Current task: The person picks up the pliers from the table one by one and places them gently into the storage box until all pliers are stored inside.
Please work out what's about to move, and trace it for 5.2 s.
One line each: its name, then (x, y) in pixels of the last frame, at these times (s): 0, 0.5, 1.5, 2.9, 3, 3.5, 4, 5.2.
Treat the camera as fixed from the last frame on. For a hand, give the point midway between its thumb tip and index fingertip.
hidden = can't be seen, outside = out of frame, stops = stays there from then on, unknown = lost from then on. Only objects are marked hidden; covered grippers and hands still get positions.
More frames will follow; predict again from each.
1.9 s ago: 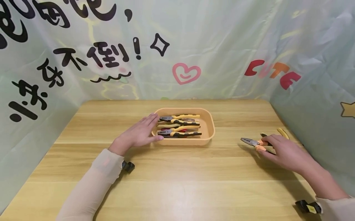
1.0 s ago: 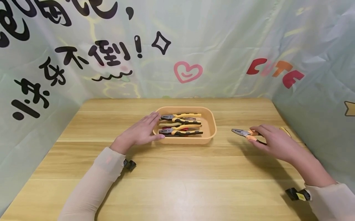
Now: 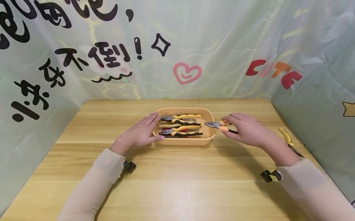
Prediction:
orange and black combination pliers: (224, 126) (213, 126) (196, 126) (177, 128) stops
right hand: (226, 128) (214, 127) (197, 126) (179, 127) (178, 127) (180, 130) (184, 128) (203, 124)

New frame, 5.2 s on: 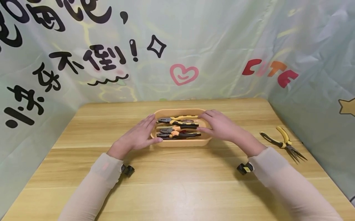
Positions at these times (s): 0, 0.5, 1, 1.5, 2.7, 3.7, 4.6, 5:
right hand: (201, 124) (214, 125) (225, 127) (237, 130) (271, 134) (284, 140) (278, 143) (278, 145)

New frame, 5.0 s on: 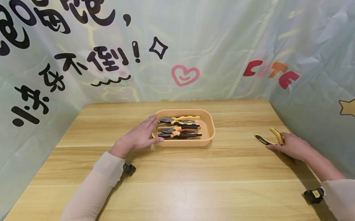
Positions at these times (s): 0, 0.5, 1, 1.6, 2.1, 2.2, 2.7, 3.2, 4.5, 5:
yellow and black needle-nose pliers: (278, 143) (277, 144) (273, 139) (274, 137) (272, 137) (271, 137) (265, 130) (259, 126) (244, 118) (235, 114)
right hand: (278, 145) (280, 147) (275, 144) (274, 140) (273, 142) (272, 141) (268, 134) (260, 129) (244, 117) (234, 114)

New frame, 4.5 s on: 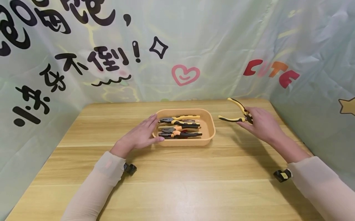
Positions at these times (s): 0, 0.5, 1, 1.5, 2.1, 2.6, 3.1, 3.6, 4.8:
yellow and black needle-nose pliers: (244, 117) (234, 115) (223, 116) (208, 119) (194, 121) (186, 122) (181, 123) (180, 125) (181, 126)
right hand: (245, 117) (234, 114) (222, 115) (208, 118) (194, 119) (186, 121) (181, 123) (181, 124) unknown

